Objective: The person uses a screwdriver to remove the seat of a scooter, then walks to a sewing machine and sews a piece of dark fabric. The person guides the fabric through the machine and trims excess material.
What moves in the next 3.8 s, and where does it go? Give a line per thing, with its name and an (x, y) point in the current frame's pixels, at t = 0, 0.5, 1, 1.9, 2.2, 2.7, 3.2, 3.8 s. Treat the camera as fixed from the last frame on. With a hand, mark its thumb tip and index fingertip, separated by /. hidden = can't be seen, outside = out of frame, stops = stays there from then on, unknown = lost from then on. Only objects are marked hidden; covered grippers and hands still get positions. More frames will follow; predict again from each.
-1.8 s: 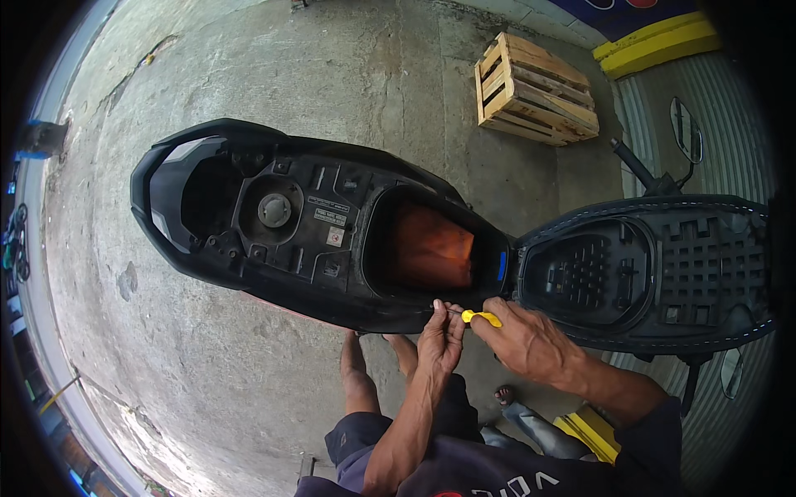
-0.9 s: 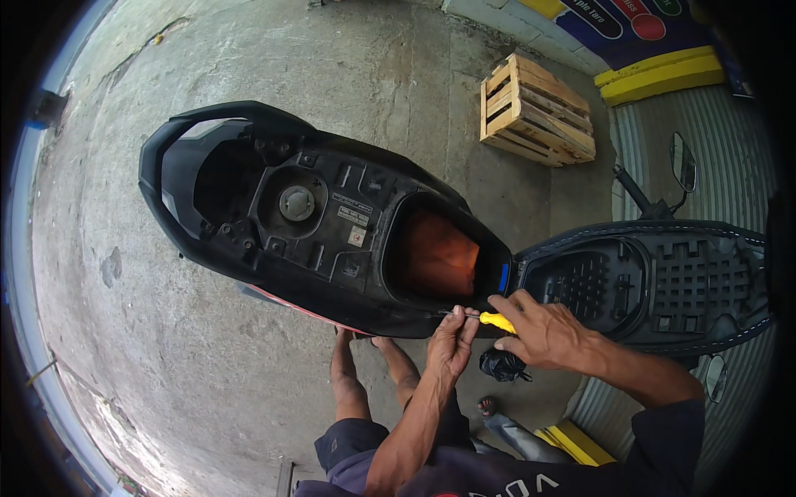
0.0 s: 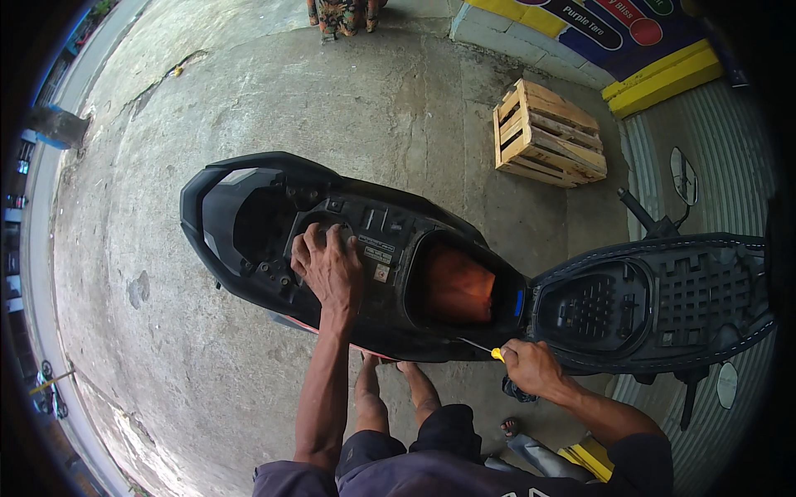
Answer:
yellow-handled screwdriver: (495, 353) (512, 352) (538, 295) (533, 288) (531, 269) (523, 260) (519, 249) (514, 245)
left hand: (347, 237)/(334, 228) (336, 232)/(331, 229) (465, 256)/(466, 256) (471, 257)/(467, 257) (468, 257)/(476, 249) (454, 271)/(463, 259) (452, 263)/(459, 257) (454, 261)/(470, 254)
right hand: (504, 351)/(506, 352) (526, 362)/(522, 354) (553, 313)/(551, 293) (543, 309)/(543, 286) (539, 284)/(539, 270) (531, 267)/(532, 264) (527, 250)/(528, 251) (521, 246)/(524, 250)

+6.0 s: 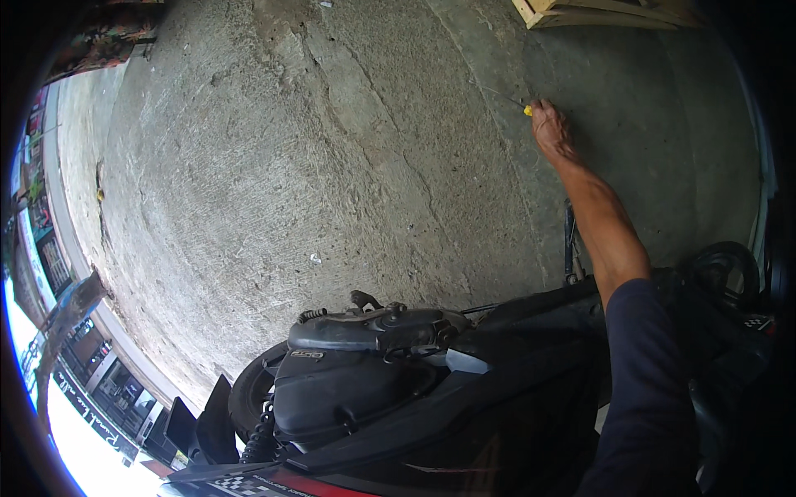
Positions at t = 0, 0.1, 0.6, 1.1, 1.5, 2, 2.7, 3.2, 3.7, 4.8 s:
yellow-handled screwdriver: (526, 111) (524, 118) (512, 117) outside (519, 481) (509, 459) outside outside outside outside
left hand: outside outside outside outside outside outside/(490, 493) (455, 496)/(478, 476) (456, 495)/(480, 471) outside/(482, 478) outside/(492, 481)
right hand: (532, 109)/(534, 106) (526, 126)/(531, 117) (469, 183)/(476, 176) outside outside/(504, 480) (497, 476)/(512, 455) outside outside outside outside

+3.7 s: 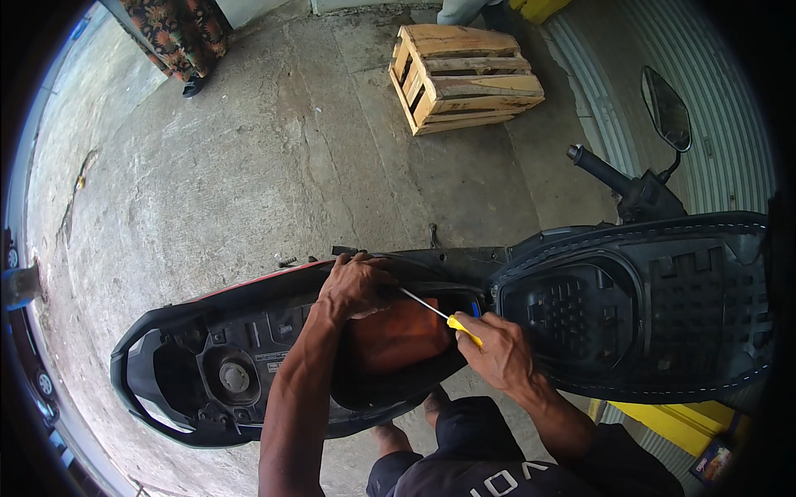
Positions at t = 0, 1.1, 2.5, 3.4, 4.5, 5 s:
yellow-handled screwdriver: (451, 321) (461, 291) (440, 281) (436, 289) stops
right hand: (463, 340)/(462, 315) (477, 293)/(467, 284) (459, 284)/(461, 277) (450, 304)/(447, 281) (460, 298)/(463, 279) (455, 301)/(455, 283)

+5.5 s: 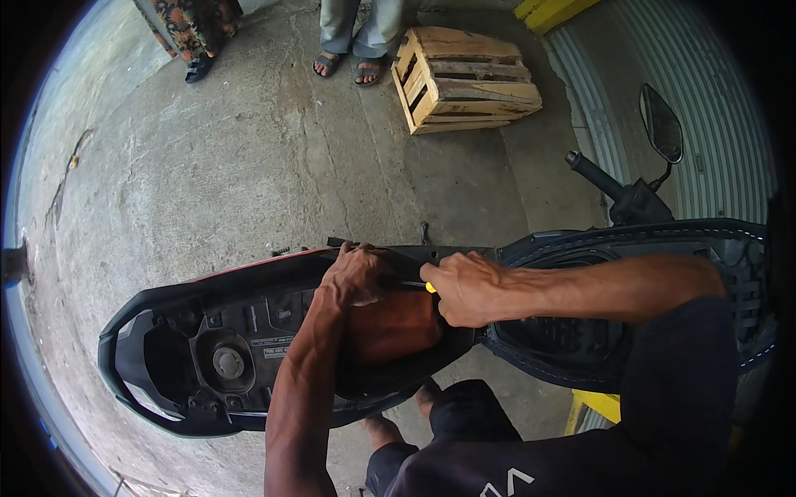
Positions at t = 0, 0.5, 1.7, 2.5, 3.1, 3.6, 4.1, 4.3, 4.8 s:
yellow-handled screwdriver: (429, 286) (433, 285) (327, 393) (296, 447) (309, 473) (282, 486) (234, 439) (257, 440) (313, 474)
black scooter seat: (609, 326) (609, 326) (609, 326) (337, 365) (283, 372) (312, 319) (318, 303) stops
left hand: (384, 294)/(391, 278) (380, 294)/(386, 277) (340, 391)/(358, 389) (301, 453)/(309, 447) (319, 467)/(325, 462) (299, 483)/(305, 478) (254, 442)/(259, 439) (274, 442)/(279, 440) (315, 454)/(318, 453)
right hand: (448, 298)/(439, 280) (449, 301)/(430, 284) (438, 492)/(431, 461) (206, 432)/(137, 429) (112, 373)/(89, 314) (239, 319)/(255, 273) (471, 277)/(477, 275) (470, 281)/(477, 279) (460, 388)/(462, 380)

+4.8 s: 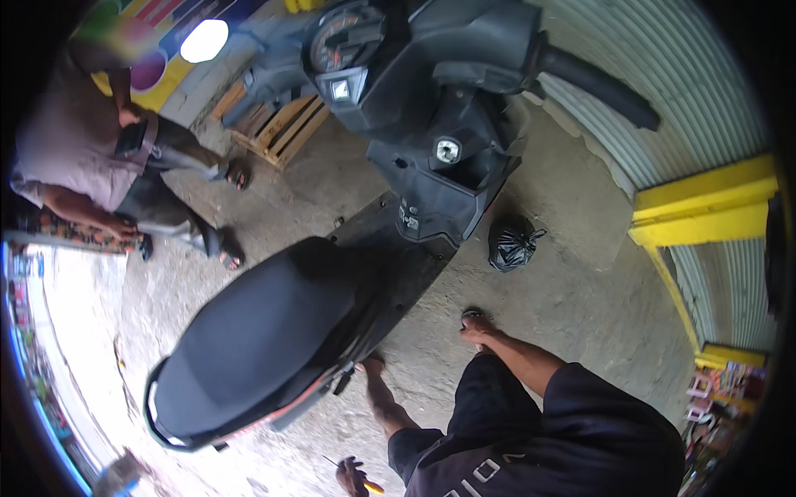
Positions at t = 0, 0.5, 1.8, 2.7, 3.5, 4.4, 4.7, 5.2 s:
yellow-handled screwdriver: (358, 478) (477, 427) (454, 396) (360, 460) hidden (167, 492) (137, 461) (98, 390)
tied black plastic bag: (512, 244) (512, 244) (461, 312) (403, 288) hidden hidden hidden hidden
orange-handled pliers: hidden hidden (463, 384) (357, 443) hidden (154, 473) (138, 466) (92, 385)
left hand: (350, 458)/(357, 457) (478, 409)/(477, 416) (455, 374)/(459, 385) (351, 441)/(356, 446) (307, 489)/(314, 486) (159, 484)/(160, 475) (142, 454)/(146, 447) (116, 409)/(121, 406)
right hand: (457, 331)/(460, 322) (537, 247)/(536, 225) (537, 298)/(540, 305) (399, 259)/(405, 235) (197, 416)/(184, 388) (156, 486)/(162, 475) (141, 474)/(137, 460) (92, 387)/(94, 385)

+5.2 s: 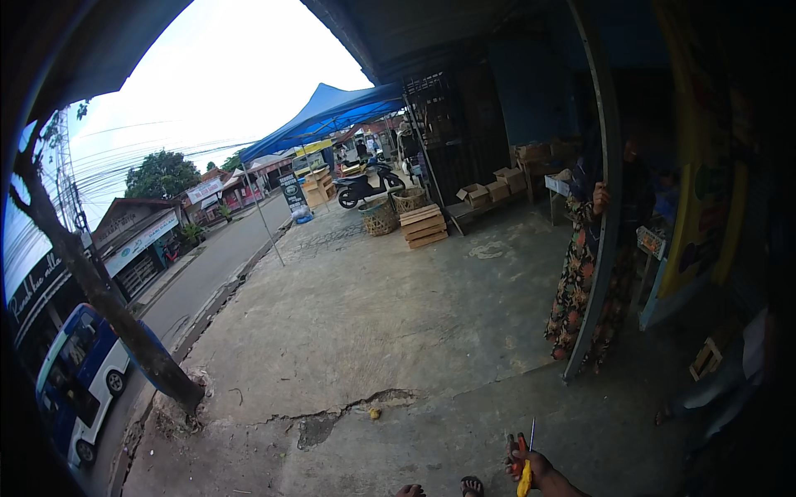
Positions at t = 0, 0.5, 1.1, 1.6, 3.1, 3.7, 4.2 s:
yellow-handled screwdriver: (527, 465) (411, 383) (384, 296) (374, 260) hidden (338, 219) (333, 227)
orange-handled pliers: (514, 450) (397, 382) (376, 296) (368, 261) hidden (336, 219) hidden
left hand: (422, 480)/(428, 483) (389, 447)/(394, 455) (351, 304)/(353, 309) (356, 302)/(359, 307) (298, 235)/(299, 237) (313, 241)/(315, 243) (298, 223)/(298, 225)
right hand: (514, 452)/(508, 451) (397, 388)/(399, 384) (442, 344)/(450, 348) (368, 262)/(370, 261) (340, 248)/(344, 250) (334, 218)/(339, 219) (329, 228)/(331, 231)

